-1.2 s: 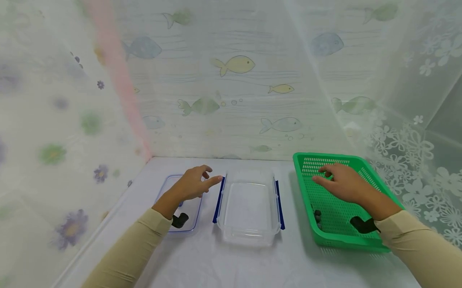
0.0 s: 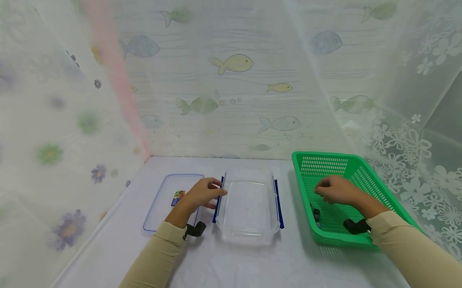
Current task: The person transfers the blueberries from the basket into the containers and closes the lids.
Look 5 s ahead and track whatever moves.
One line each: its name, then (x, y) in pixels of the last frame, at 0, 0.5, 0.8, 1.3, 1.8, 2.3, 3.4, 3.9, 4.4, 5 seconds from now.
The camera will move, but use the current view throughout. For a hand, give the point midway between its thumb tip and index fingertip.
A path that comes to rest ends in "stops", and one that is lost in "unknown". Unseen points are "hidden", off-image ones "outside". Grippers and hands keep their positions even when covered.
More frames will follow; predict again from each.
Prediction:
blueberry: (316, 211) (316, 211) (316, 211) (316, 211) (316, 211) (314, 211) (311, 198) (311, 185) (315, 174) (311, 173)
right hand: (312, 191) (313, 196) (312, 201) (309, 204) (310, 205) (309, 207) (311, 198) (310, 186) (314, 174) (310, 173)

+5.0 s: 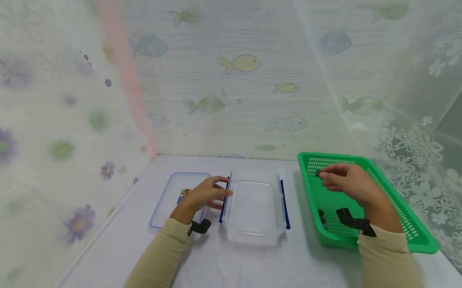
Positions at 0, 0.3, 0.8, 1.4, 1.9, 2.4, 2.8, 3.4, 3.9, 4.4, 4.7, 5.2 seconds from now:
blueberry: (318, 174) (308, 175) (293, 181) (281, 186) (276, 190) (275, 190) (275, 197) (274, 217) stops
right hand: (317, 173) (307, 175) (292, 182) (280, 187) (275, 190) (275, 191) (274, 192) (275, 191) (285, 185) (304, 182) (315, 185) (325, 190)

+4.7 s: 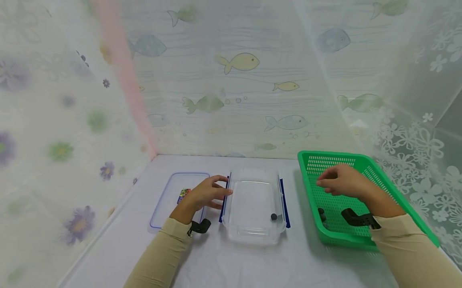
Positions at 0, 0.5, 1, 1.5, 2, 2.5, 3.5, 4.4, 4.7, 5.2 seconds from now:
blueberry: (320, 210) (320, 210) (320, 210) (320, 210) (320, 210) (320, 210) (321, 205) (319, 191) (313, 190) (300, 188)
right hand: (314, 183) (324, 189) (322, 199) (323, 204) (322, 208) (319, 209) (320, 204) (317, 190) (310, 189) (298, 188)

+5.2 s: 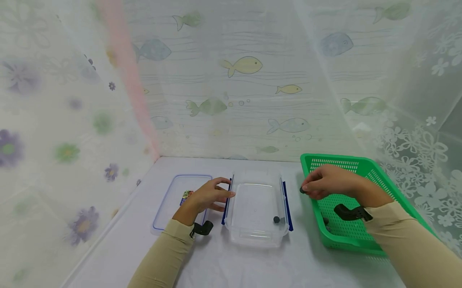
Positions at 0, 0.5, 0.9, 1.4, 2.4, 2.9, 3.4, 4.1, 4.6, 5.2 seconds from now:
blueberry: (302, 190) (289, 191) (282, 193) (277, 194) (256, 220) stops
right hand: (300, 190) (287, 189) (279, 192) (276, 193) (279, 192) (287, 192) (299, 192) (316, 196) (320, 200) (321, 207)

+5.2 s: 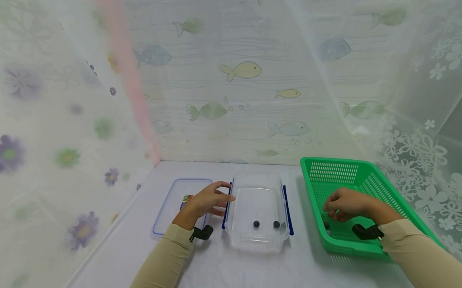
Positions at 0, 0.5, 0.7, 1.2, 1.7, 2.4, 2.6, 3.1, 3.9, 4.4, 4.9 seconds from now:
blueberry: (326, 225) (326, 225) (326, 225) (326, 225) (326, 224) (326, 220) (325, 216) (326, 207) (317, 196) (299, 196) (287, 198)
right hand: (321, 210) (323, 214) (323, 216) (322, 218) (324, 225) (323, 218) (323, 216) (323, 206) (315, 194) (297, 193) (286, 195)

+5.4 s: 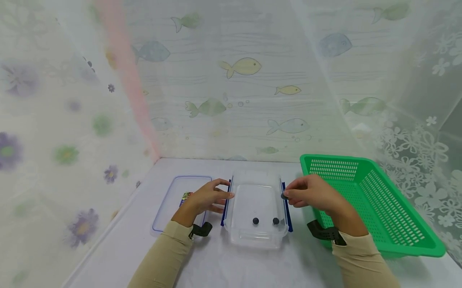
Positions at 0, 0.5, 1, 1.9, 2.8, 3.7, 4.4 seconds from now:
blueberry: (284, 196) (282, 195) (237, 228) stops
right hand: (282, 193) (281, 193) (281, 193) (298, 189) (319, 181) (318, 195) (317, 197)

